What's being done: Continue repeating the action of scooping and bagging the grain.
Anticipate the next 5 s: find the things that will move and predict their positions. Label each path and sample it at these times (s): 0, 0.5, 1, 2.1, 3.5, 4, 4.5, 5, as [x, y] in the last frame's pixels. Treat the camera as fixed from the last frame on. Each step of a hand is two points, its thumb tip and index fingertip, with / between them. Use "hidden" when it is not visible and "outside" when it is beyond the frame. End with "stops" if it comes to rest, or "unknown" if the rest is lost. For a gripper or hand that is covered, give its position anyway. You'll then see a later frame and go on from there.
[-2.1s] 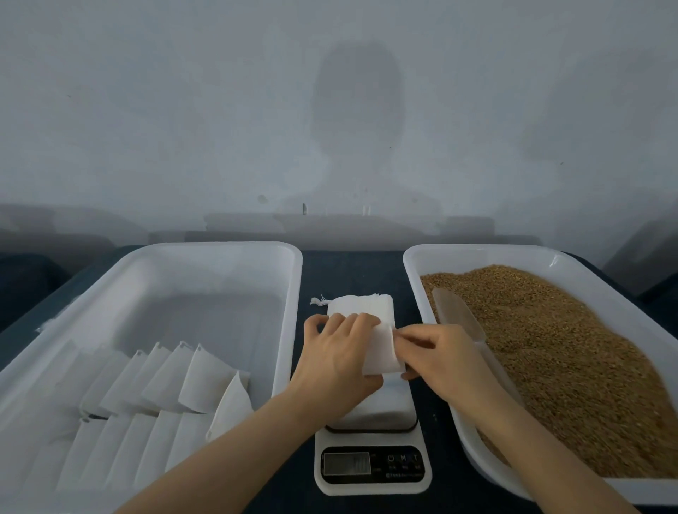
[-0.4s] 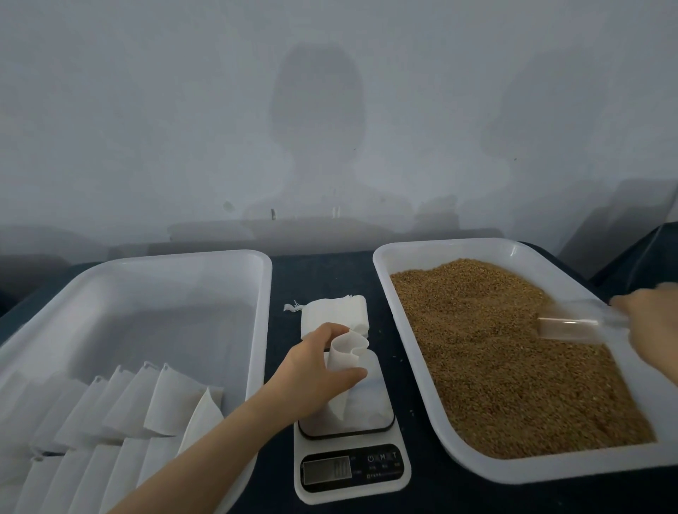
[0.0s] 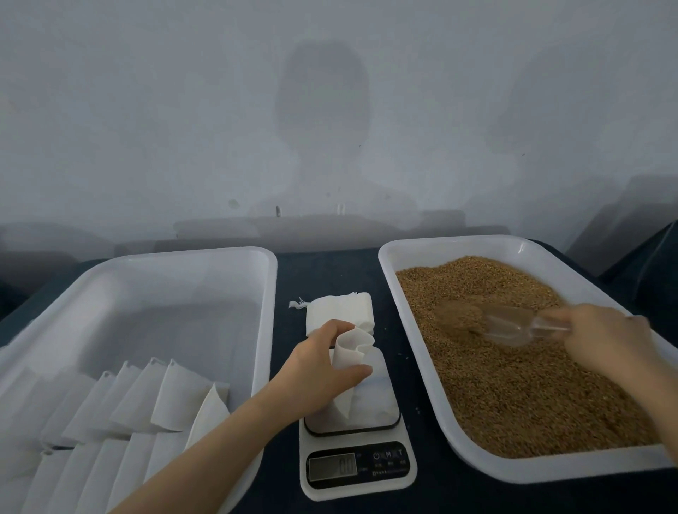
clear plastic scoop: [521, 326] [488, 330] [449, 324] [425, 329] [379, 309] [482, 295] [518, 327] [499, 327]
left hand: [372, 365]/[356, 325] [373, 368]/[357, 325] [375, 371]/[362, 327] [385, 377]/[368, 331] [370, 366]/[351, 333] [369, 362]/[353, 329] [372, 362]/[356, 327] [372, 362]/[355, 321]
right hand: [559, 327]/[529, 317] [513, 347]/[498, 321] [492, 334]/[466, 302] [454, 309]/[423, 296] [429, 267]/[405, 281] [523, 288]/[493, 272] [558, 318]/[521, 309] [536, 338]/[514, 320]

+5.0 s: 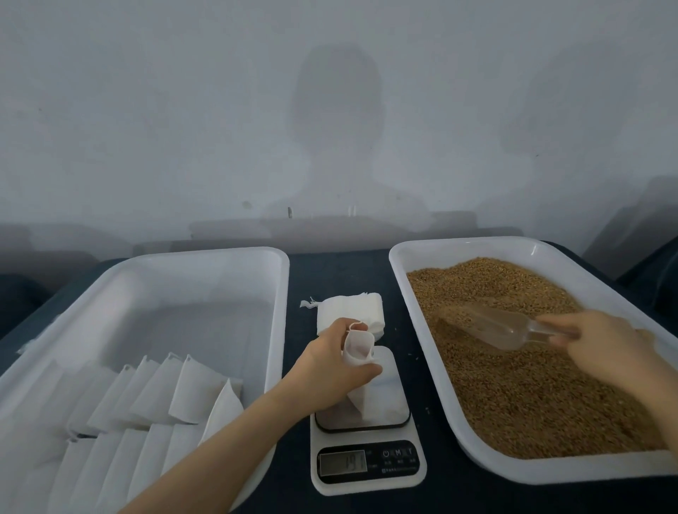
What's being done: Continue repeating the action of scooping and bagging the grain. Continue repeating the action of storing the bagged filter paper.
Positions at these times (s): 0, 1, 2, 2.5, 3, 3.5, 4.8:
clear plastic scoop: [511, 329] [485, 317] [413, 313] [418, 315] [453, 319] [485, 324] [482, 334]
white filter paper bag: [358, 362] [361, 364] [358, 379] [359, 382] [361, 374] [360, 372] [369, 344]
left hand: [381, 361]/[365, 320] [382, 362]/[367, 328] [387, 357]/[373, 329] [388, 357]/[373, 331] [387, 356]/[370, 334] [388, 355]/[371, 333] [346, 333]/[331, 337]
right hand: [549, 341]/[526, 323] [533, 331]/[503, 302] [453, 271]/[419, 266] [457, 279]/[426, 273] [499, 329]/[470, 302] [510, 339]/[501, 327] [390, 314]/[376, 297]

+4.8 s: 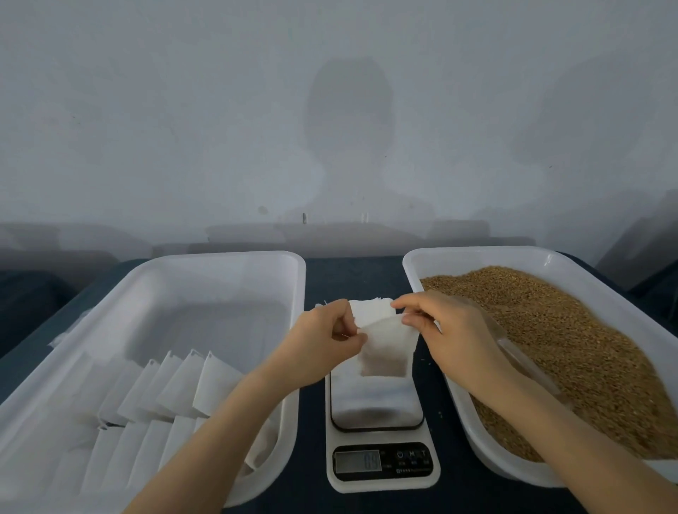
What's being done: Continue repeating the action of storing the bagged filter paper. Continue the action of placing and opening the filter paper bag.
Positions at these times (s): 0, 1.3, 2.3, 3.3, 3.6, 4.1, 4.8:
white filter paper bag: [386, 346] [381, 359] [381, 359] [244, 317] [251, 378] [243, 366] [243, 366]
left hand: [363, 334]/[350, 338] [365, 355]/[365, 348] [366, 358]/[365, 348] [232, 316]/[230, 319] [233, 368]/[233, 355] [323, 287]/[318, 273] [352, 325]/[342, 319]
right hand: [406, 317]/[393, 301] [396, 352]/[392, 342] [395, 353]/[390, 341] [402, 334]/[395, 325] [409, 329]/[399, 322] [421, 324]/[409, 320] [420, 328]/[406, 323]

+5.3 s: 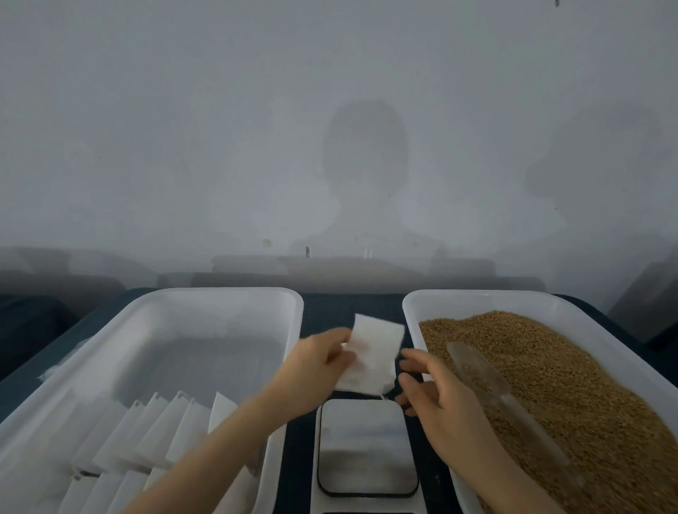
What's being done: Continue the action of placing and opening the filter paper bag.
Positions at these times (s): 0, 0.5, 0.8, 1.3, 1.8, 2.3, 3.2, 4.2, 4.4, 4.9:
white filter paper bag: [372, 355] [369, 387] [378, 374] [356, 403] [359, 397] [368, 400] [364, 401] [367, 399] [369, 395] [374, 404]
left hand: [352, 358]/[361, 365] [374, 416]/[373, 412] [360, 387]/[367, 393] [376, 405]/[376, 409] [370, 396]/[373, 409] [364, 396]/[368, 407] [364, 395]/[366, 403] [355, 372]/[346, 341] [357, 381]/[357, 370] [357, 397]/[352, 385]
right hand: [396, 378]/[396, 349] [402, 376]/[400, 376] [416, 368]/[416, 367] [357, 418]/[348, 396] [360, 417]/[348, 376] [359, 421]/[352, 372] [376, 404]/[373, 397] [400, 400]/[384, 411] [393, 394]/[378, 393] [385, 395]/[377, 405]

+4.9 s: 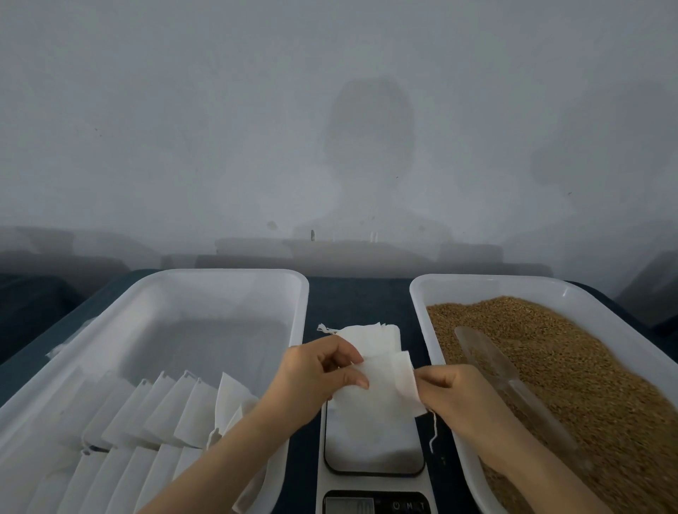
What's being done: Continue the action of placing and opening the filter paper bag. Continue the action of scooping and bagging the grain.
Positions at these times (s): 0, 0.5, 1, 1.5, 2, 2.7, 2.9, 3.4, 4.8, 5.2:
clear plastic scoop: [505, 377] [505, 377] [505, 377] [504, 376] [496, 359] [483, 326] [503, 340] [477, 381] [439, 387] [432, 383]
white filter paper bag: [383, 386] [371, 382] [381, 384] [371, 379] [376, 388] [376, 391] [376, 392] [374, 395] [371, 404] [369, 402]
left hand: [366, 379]/[361, 366] [390, 392]/[366, 325] [386, 407]/[393, 362] [385, 389]/[384, 351] [395, 405]/[393, 359] [397, 408]/[388, 362] [397, 409]/[389, 362] [395, 409]/[387, 358] [398, 425]/[392, 379] [404, 426]/[390, 372]
right hand: [395, 377]/[386, 387] [391, 388]/[388, 399] [386, 381]/[385, 410] [498, 383]/[518, 389] [505, 356]/[514, 366] [493, 342]/[492, 336] [517, 359]/[513, 344] [511, 406]/[484, 373] [452, 383]/[438, 360] [449, 377]/[433, 350]

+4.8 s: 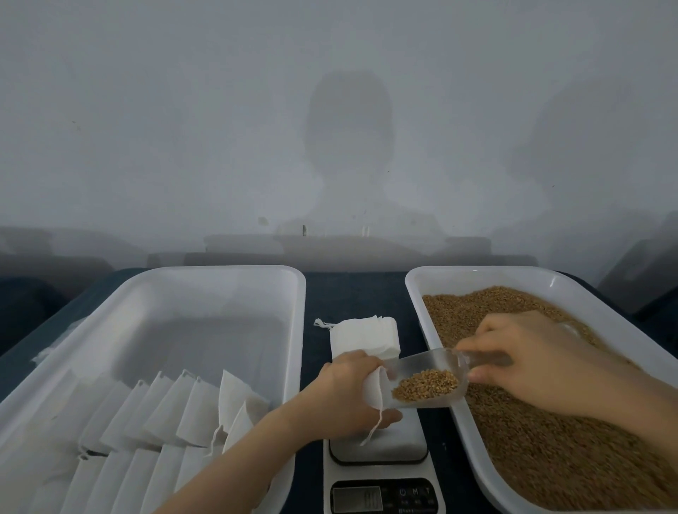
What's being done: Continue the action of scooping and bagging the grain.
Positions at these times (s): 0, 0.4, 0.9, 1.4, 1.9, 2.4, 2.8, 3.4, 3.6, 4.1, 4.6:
clear plastic scoop: [445, 375] [438, 371] [457, 381] [459, 368] [455, 353] [450, 347] [433, 340] [485, 294] [535, 335] [512, 363] [519, 367]
white filter paper bag: [374, 395] [373, 393] [381, 394] [389, 396] [385, 388] [387, 387] [387, 389] [377, 393] stops
left hand: [402, 414]/[394, 370] [409, 415]/[393, 364] [410, 417]/[402, 353] [422, 417]/[401, 377] [424, 408]/[404, 357] [426, 402]/[404, 355] [423, 400]/[396, 352] [407, 400]/[386, 364] [407, 398]/[385, 364] [403, 400]/[386, 369] [405, 401]/[389, 369]
right hand: [456, 371]/[441, 349] [453, 365]/[435, 340] [472, 380]/[455, 359] [468, 362]/[459, 345] [463, 344]/[454, 333] [457, 324]/[465, 338] [448, 306]/[460, 323] [522, 309]/[512, 287] [548, 334]/[543, 329] [522, 360]/[519, 370] [533, 381]/[527, 361]

